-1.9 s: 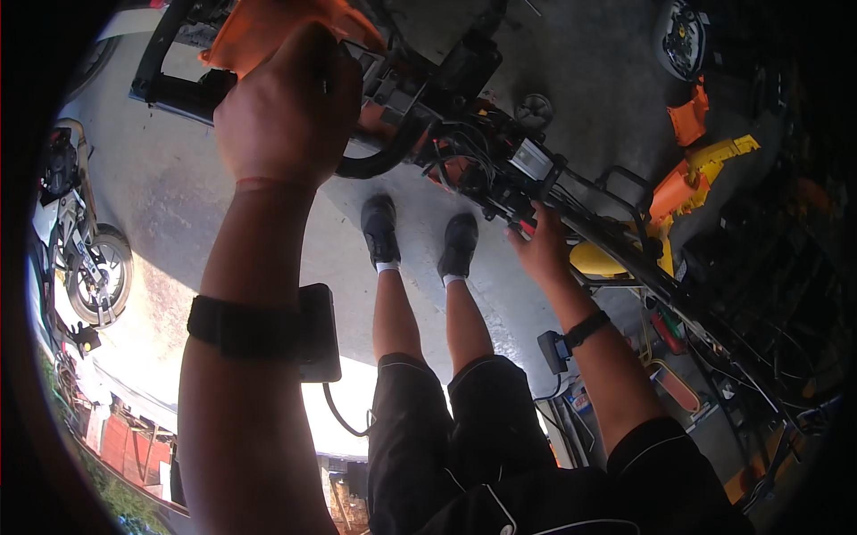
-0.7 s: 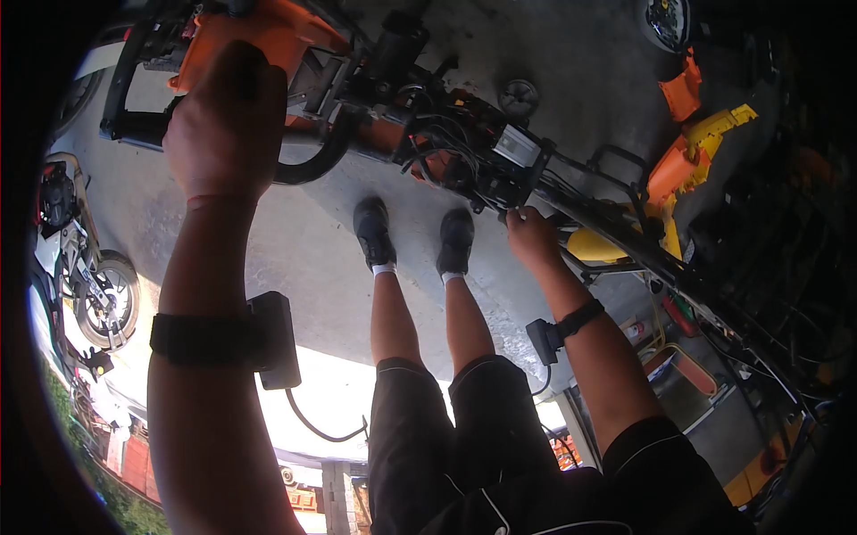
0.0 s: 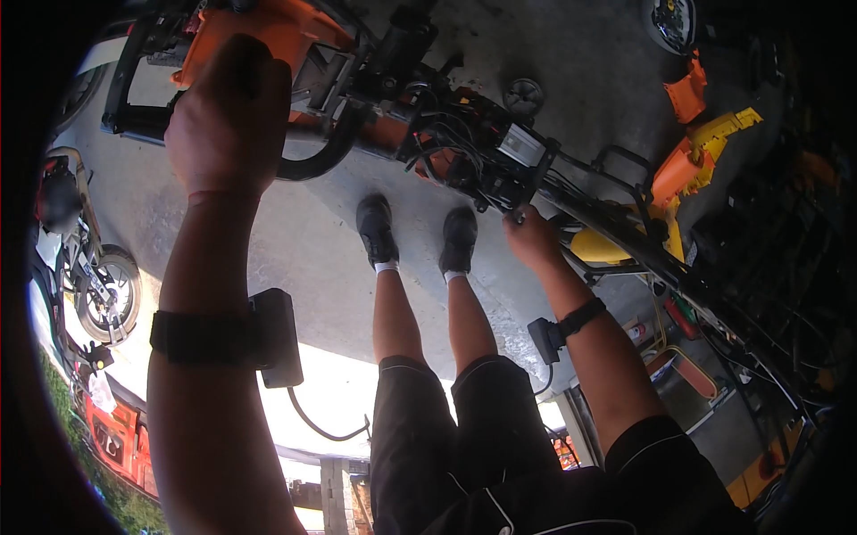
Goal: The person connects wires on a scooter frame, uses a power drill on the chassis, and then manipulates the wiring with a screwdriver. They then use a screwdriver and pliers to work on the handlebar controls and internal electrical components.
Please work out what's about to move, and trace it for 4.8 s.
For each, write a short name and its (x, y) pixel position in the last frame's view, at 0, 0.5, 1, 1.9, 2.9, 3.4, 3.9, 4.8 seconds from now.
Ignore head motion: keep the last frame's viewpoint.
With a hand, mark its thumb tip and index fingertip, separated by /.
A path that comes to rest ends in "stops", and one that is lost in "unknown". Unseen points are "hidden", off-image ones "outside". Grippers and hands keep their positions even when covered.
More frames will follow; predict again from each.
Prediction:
screwdriver with red and black handle: (517, 218) (532, 211) (498, 186) (505, 193) hidden hidden hidden hidden
left hand: (270, 65)/(262, 71) (268, 65)/(257, 71) (251, 79)/(253, 66) (252, 68)/(252, 62) unknown
right hand: (512, 222)/(519, 206) (531, 224)/(536, 220) (500, 198)/(506, 170) (499, 207)/(514, 174) unknown

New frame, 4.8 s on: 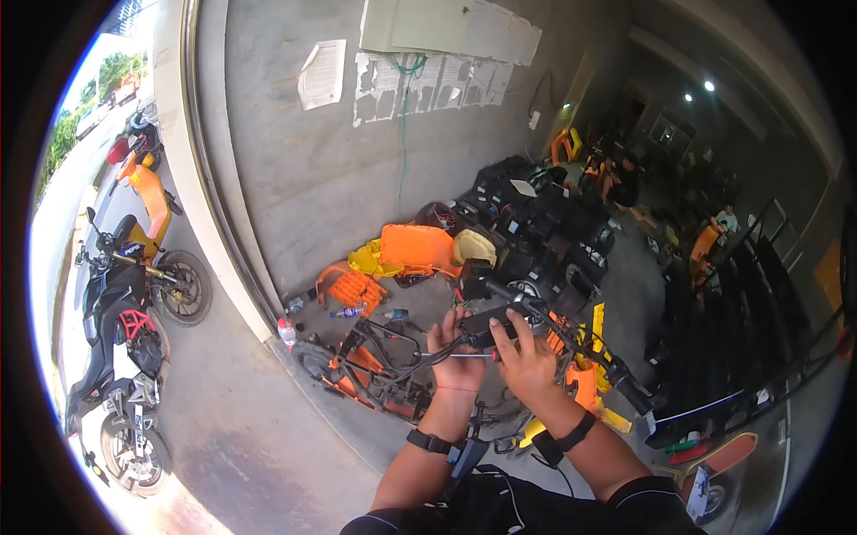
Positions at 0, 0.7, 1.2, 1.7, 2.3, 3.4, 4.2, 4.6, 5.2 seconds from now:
screwdriver with red and black handle: (487, 356) (498, 343) (522, 344) (547, 455) (629, 528) (668, 474) (681, 452) (683, 460) hidden
black electrical module with wires: (487, 324) (499, 312) (528, 324) (556, 453) (619, 532) (663, 478) (676, 459) (676, 467) (692, 440)
small black part: hidden hidden (455, 397) (411, 420) (462, 380) (516, 448) (618, 404) (617, 368) hidden
left hand: (435, 328)/(452, 313) (452, 326)/(471, 311) (446, 390)/(451, 393) (415, 419)/(416, 418) (469, 373)/(467, 385) (521, 442)/(521, 446) (621, 409)/(619, 404) (622, 368)/(617, 366) (589, 300)/(584, 304)
right hand: (504, 346)/(496, 322) (513, 342)/(512, 310) (532, 344)/(543, 316) (561, 463)/(563, 455) outside/(625, 534) (665, 471)/(662, 486) (677, 464)/(678, 461) (676, 469)/(678, 468) (692, 437)/(694, 438)

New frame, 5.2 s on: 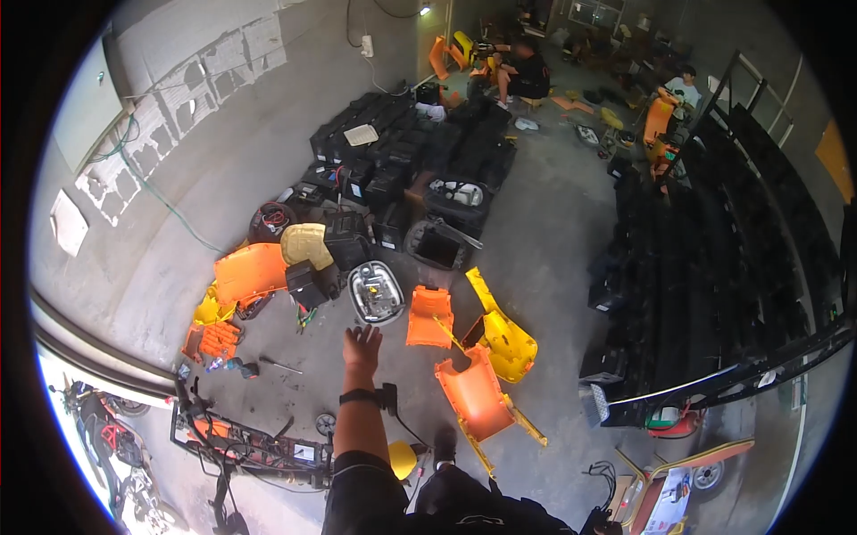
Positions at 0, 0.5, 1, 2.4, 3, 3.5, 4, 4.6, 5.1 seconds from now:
screwdriver with red and black handle: hidden hidden (611, 491) outside outside outside outside outside outside
black electrical module with wires: (596, 520) (588, 509) (597, 499) outside outside outside outside outside outside
left hand: (350, 334)/(360, 331) (361, 413)/(365, 413) (363, 439)/(364, 439) outside outside outside outside outside outside
right hand: (595, 516)/(601, 514) (593, 507)/(595, 507) (596, 504)/(602, 503) outside outside outside outside outside outside

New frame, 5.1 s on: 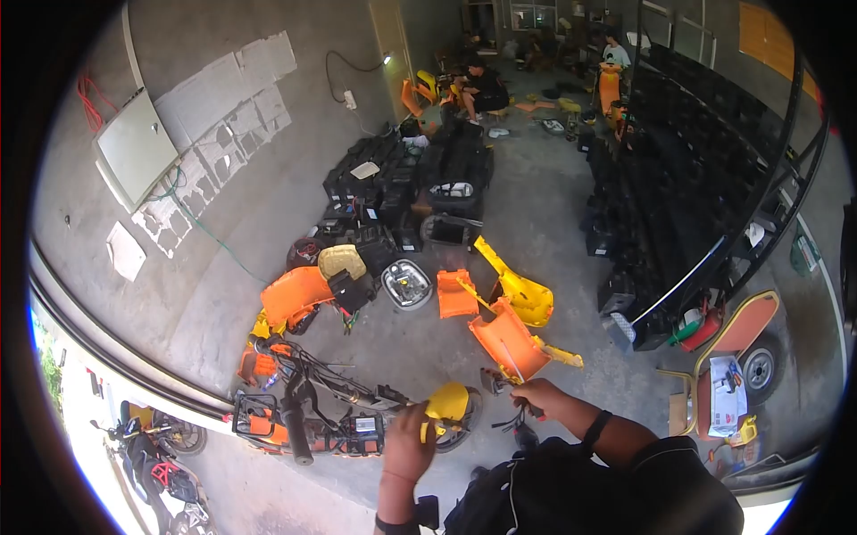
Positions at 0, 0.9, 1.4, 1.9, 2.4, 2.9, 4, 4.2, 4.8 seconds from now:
screwdriver with red and black handle: (521, 379) (533, 308) (466, 194) (533, 305) (521, 309) (614, 426) (576, 417) (526, 433) (395, 456)
black electrical module with wires: (516, 395) (530, 325) (462, 199) hidden hidden hidden hidden hidden hidden
left hand: (431, 425)/(426, 405) (290, 428)/(277, 435) (279, 384)/(271, 399) (285, 409)/(274, 421) (294, 417)/(288, 426) (299, 425)/(287, 420) outside outside outside
right hand: (513, 391)/(512, 398) (533, 320)/(537, 325) (467, 201)/(473, 202) (508, 326)/(510, 331) (514, 317)/(520, 324) (613, 438)/(614, 439) (574, 425)/(574, 425) (544, 427)/(545, 427) (400, 463)/(397, 453)

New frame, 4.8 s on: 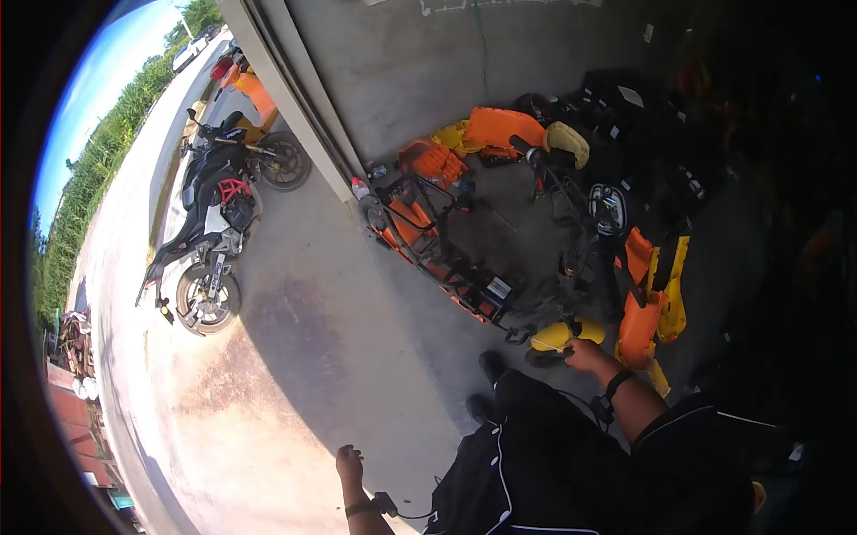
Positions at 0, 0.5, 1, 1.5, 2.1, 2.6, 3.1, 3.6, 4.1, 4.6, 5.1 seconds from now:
screwdriver with red and black handle: (564, 350) (540, 347) (529, 328) (477, 309) (478, 301) (479, 290) (477, 291) (478, 299) (475, 288) (479, 298) (476, 297)
left hand: (351, 450)/(351, 444) (333, 427)/(346, 444) (371, 240)/(375, 227) (406, 229)/(413, 229) (404, 228)/(407, 229) stops
right hand: (566, 359)/(565, 348) (540, 352)/(540, 354) (528, 331)/(531, 340) (477, 308)/(478, 318) (478, 301)/(482, 308) (476, 292)/(480, 295) stops

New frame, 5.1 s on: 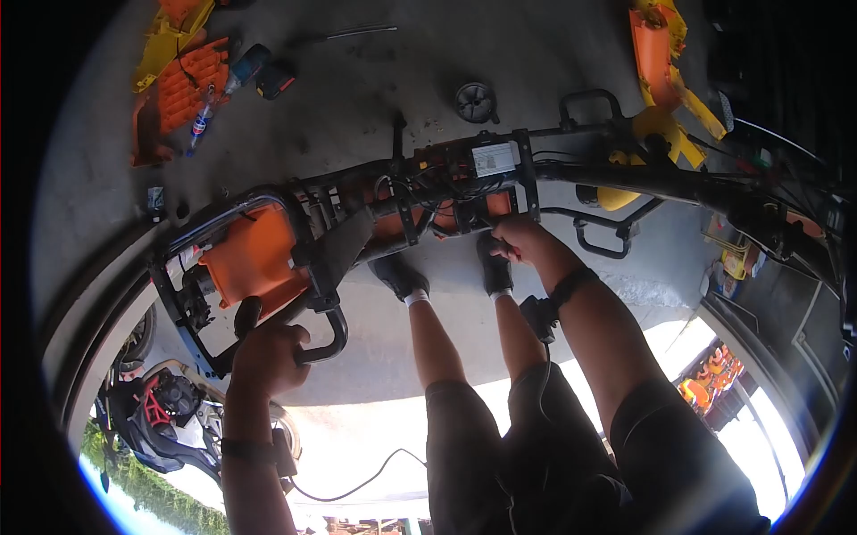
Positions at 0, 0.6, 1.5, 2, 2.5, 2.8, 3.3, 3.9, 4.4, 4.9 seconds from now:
left hand: (302, 363)/(305, 345) (303, 361)/(298, 347) (300, 361)/(298, 344) (289, 338)/(290, 322) (305, 319)/(306, 306) (302, 309)/(303, 296) (291, 321)/(293, 308) (294, 337)/(298, 320) (292, 355)/(295, 325) (296, 355)/(292, 343)
right hand: (494, 232)/(494, 232) (493, 232)/(493, 236) (501, 239)/(500, 226) (493, 246)/(495, 241) (498, 228)/(502, 238) (489, 244)/(491, 232) (502, 227)/(513, 222) (509, 225)/(520, 228) (500, 224)/(516, 217) (505, 225)/(511, 209)

